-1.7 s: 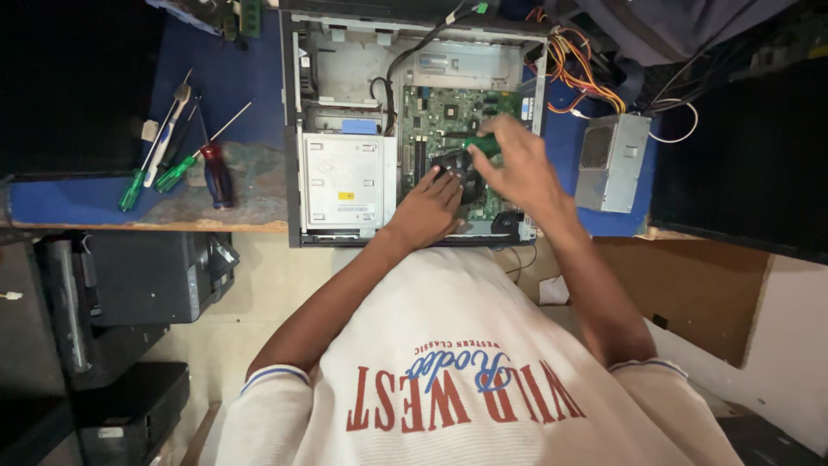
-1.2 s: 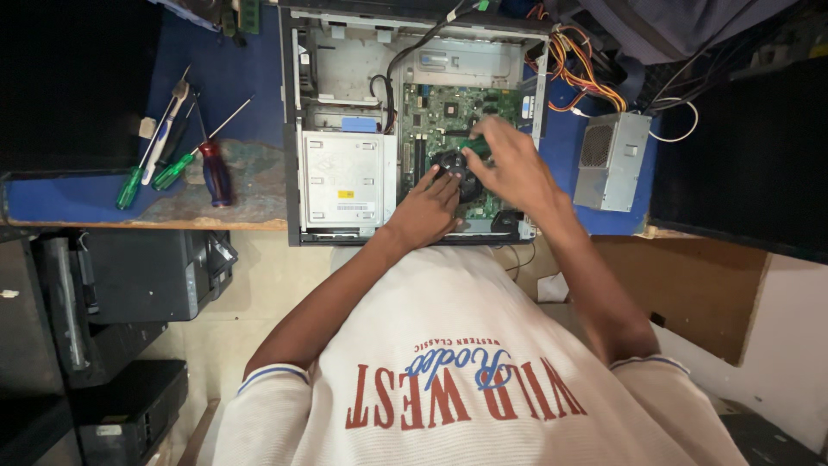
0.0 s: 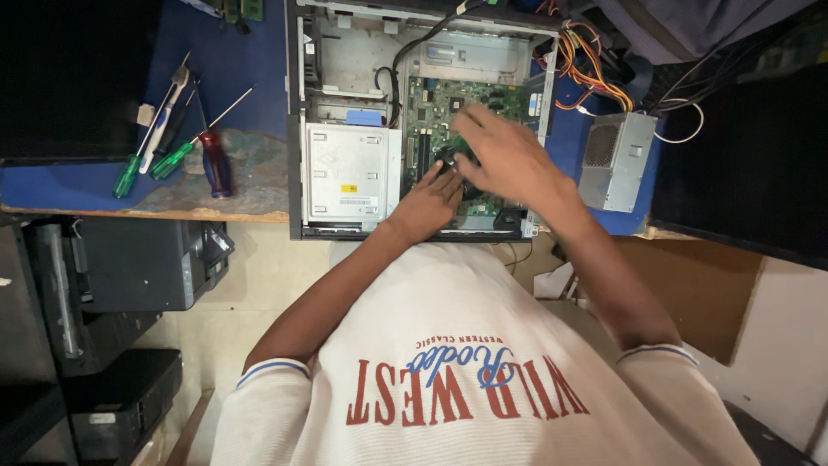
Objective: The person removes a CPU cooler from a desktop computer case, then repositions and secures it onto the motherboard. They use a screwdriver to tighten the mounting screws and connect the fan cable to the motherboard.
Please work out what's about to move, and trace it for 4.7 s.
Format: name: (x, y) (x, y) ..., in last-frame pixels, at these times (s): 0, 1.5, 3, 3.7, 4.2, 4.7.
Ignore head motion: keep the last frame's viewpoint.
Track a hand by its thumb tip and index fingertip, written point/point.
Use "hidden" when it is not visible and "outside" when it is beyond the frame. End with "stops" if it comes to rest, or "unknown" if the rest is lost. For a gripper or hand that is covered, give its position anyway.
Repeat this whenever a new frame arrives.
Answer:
right hand: (460, 159)/(460, 133) (463, 154)/(481, 136) (438, 153)/(453, 137) (446, 158)/(460, 147) (456, 162)/(462, 148) (453, 157)/(458, 144)

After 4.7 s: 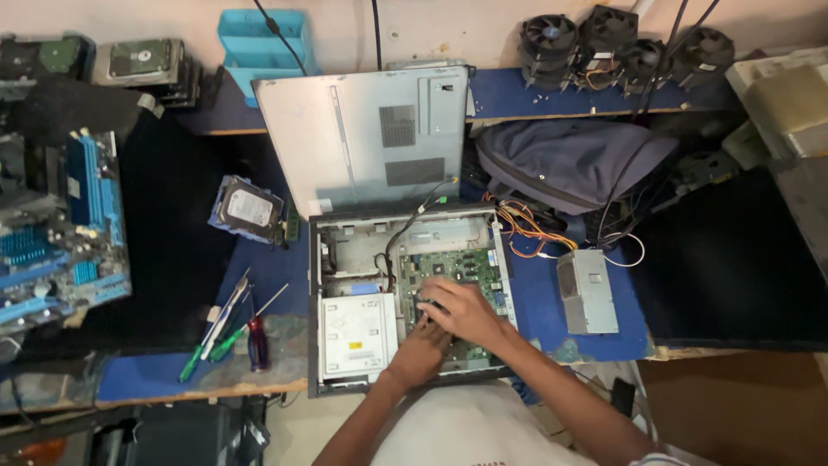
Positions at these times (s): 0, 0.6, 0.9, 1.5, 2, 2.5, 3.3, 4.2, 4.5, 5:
green-handled screwdriver: (426, 303) (433, 294) (445, 300) (511, 348) (509, 347) (497, 355) (507, 359) (497, 351) (503, 350) (496, 339)
right hand: (423, 307)/(424, 297) (425, 297)/(427, 281) (436, 296)/(438, 280) (523, 350)/(535, 340) (518, 350)/(530, 341) (505, 363)/(514, 351) (523, 372)/(524, 359) (504, 361)/(512, 352) (498, 356)/(507, 348) (498, 350)/(505, 338)

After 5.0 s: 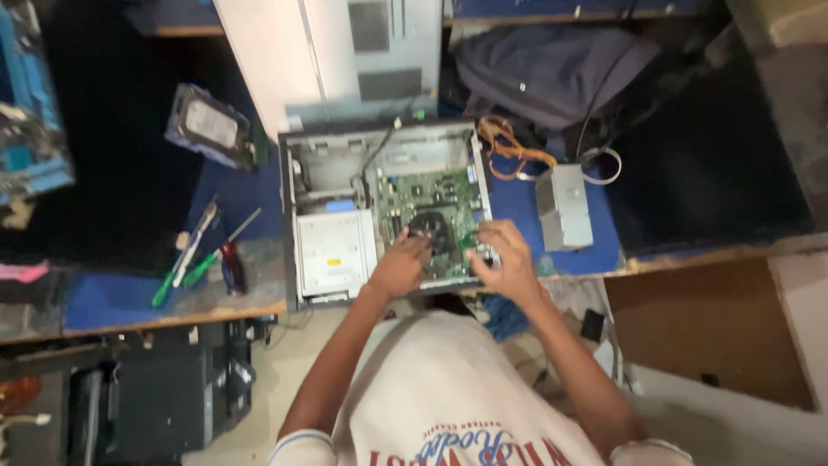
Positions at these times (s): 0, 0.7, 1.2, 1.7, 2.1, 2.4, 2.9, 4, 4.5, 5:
green-handled screwdriver: (471, 241) (469, 242) (458, 249) (468, 252) (472, 251) (492, 215) (483, 211) (459, 194) stops
right hand: (473, 252)/(479, 239) (461, 247)/(468, 234) (454, 254)/(457, 244) (453, 257)/(464, 245) (463, 255)/(478, 245) (497, 221)/(515, 213) (490, 217)/(506, 209) (458, 200)/(462, 186) stops

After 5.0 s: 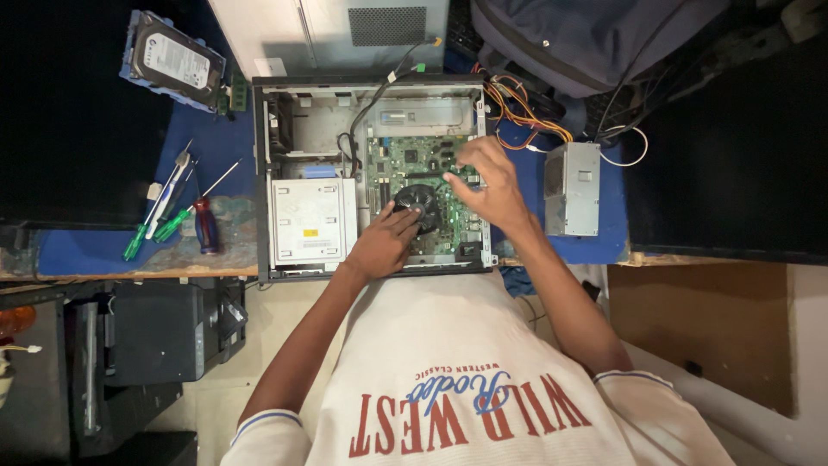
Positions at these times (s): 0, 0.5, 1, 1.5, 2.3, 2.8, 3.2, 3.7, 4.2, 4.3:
green-handled screwdriver: (458, 172) (451, 171) (450, 172) (448, 173) (423, 219) (417, 229) (415, 231) (406, 228) stops
left hand: (405, 250)/(414, 225) (405, 251)/(416, 223) (405, 251)/(416, 224) (407, 251)/(416, 223) (363, 229)/(364, 200) (390, 254)/(397, 240) (393, 263)/(399, 252) (409, 232)/(401, 212) (403, 235)/(403, 210) (403, 236)/(403, 211)
right hand: (451, 176)/(460, 163) (453, 176)/(462, 165) (452, 176)/(461, 164) (450, 180)/(462, 166) (430, 221)/(446, 207) (407, 237)/(418, 221) (407, 238)/(411, 224) (405, 236)/(410, 217) (407, 238)/(406, 225) (404, 240)/(406, 226)

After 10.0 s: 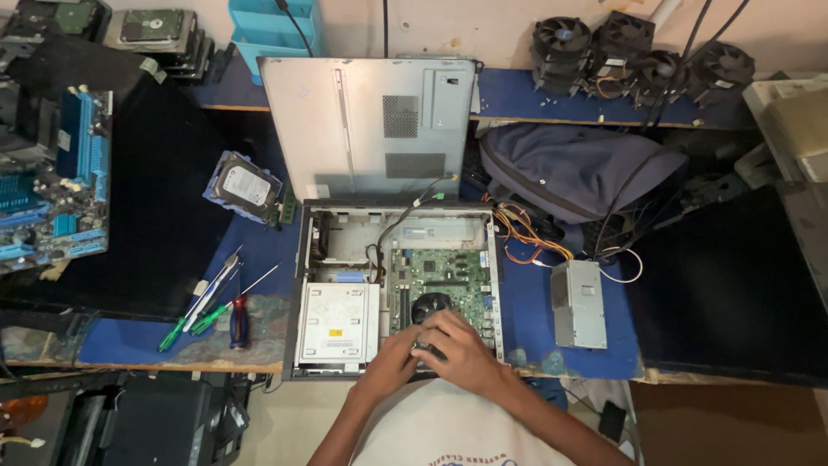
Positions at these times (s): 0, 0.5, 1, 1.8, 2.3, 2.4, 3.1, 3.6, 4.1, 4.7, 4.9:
right hand: (418, 354)/(422, 341) (425, 357)/(425, 344) (423, 359)/(422, 347) (416, 355)/(420, 344) (419, 354)/(423, 343) (424, 353)/(422, 344) (421, 358)/(415, 340) (430, 358)/(404, 345) (433, 357)/(408, 341) (432, 359)/(412, 344) (413, 350)/(420, 334)

